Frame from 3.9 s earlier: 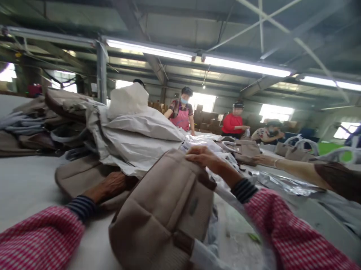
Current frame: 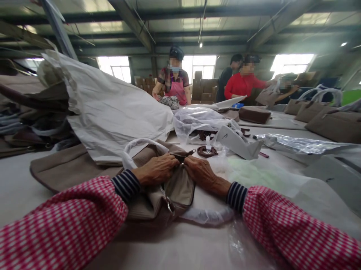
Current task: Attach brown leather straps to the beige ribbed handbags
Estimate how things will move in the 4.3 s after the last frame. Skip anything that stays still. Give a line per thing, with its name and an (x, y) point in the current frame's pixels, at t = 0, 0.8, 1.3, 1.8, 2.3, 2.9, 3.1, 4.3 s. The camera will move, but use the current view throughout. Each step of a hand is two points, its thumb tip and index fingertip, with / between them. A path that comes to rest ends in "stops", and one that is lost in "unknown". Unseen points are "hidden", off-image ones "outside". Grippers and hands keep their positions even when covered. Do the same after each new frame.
beige handbag with plastic-wrapped handles: (161, 184) (155, 186) (158, 189) (155, 188) (155, 187) (152, 188) (153, 186) (155, 186)
left hand: (171, 169)/(178, 167) (166, 183)/(162, 188) (165, 167)/(177, 165) (169, 174)/(174, 177) (173, 177)/(176, 178) (170, 180)/(175, 185) (169, 179)/(174, 186) (163, 177)/(168, 182)
right hand: (186, 165)/(185, 167) (183, 181)/(176, 178) (182, 179)/(177, 176) (186, 180)/(181, 181) (185, 188)/(180, 188) (220, 155)/(215, 156) (232, 151)/(227, 152) (222, 162)/(226, 166)

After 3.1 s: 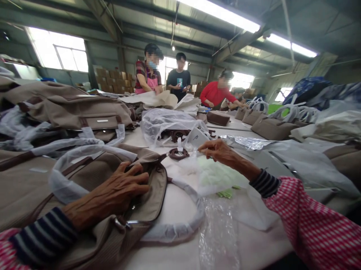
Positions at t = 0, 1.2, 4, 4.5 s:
small green tag: hidden hidden (240, 187) (256, 184)
left hand: (136, 190)/(142, 198) (128, 190)/(134, 195) (133, 191)/(136, 198) (134, 187)/(136, 195)
right hand: (201, 152)/(198, 154) (193, 163)/(197, 168) (245, 183)/(246, 188) (259, 182)/(270, 195)

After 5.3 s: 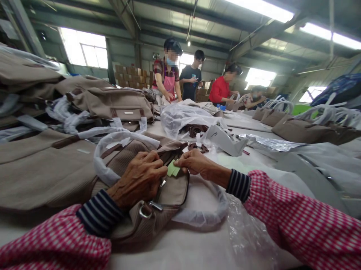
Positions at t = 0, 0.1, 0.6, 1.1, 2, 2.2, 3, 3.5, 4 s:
beige handbag with plastic-wrapped handles: (144, 189) (143, 189) (143, 187) (140, 188) (142, 188) (141, 189) (145, 187) (143, 185) (154, 171)
small green tag: (173, 169) (171, 172) (173, 171) (187, 166) (168, 165) hidden hidden hidden hidden
left hand: (158, 175)/(161, 178) (157, 175)/(160, 179) (161, 175)/(168, 180) (159, 176)/(162, 180) (155, 175)/(162, 177) (156, 176)/(163, 179) (159, 175)/(163, 174) (159, 176)/(166, 178) unknown
right hand: (172, 165)/(183, 168) (170, 168)/(180, 170) (171, 163)/(177, 170) (184, 157)/(193, 167) (173, 180)/(175, 185) (167, 175)/(169, 179) (172, 167)/(174, 176) (168, 191)/(170, 193) (178, 163)/(176, 163)

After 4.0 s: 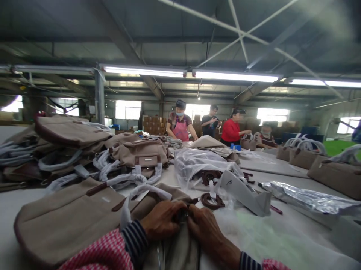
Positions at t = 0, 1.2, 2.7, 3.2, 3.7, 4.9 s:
beige handbag with plastic-wrapped handles: (164, 229) (163, 208) (169, 255) (172, 217) (171, 207) (170, 242)
right hand: (190, 220)/(188, 219) (228, 153)/(226, 157) (187, 218)/(194, 230) (187, 223)/(193, 229) (190, 218)/(196, 226) (198, 196)/(200, 203)

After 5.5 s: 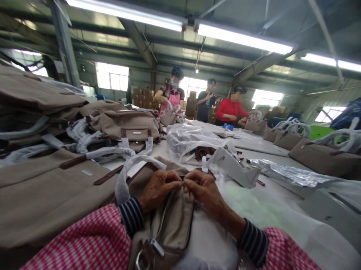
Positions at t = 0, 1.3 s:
right hand: (184, 182)/(186, 186) (201, 166)/(202, 169)

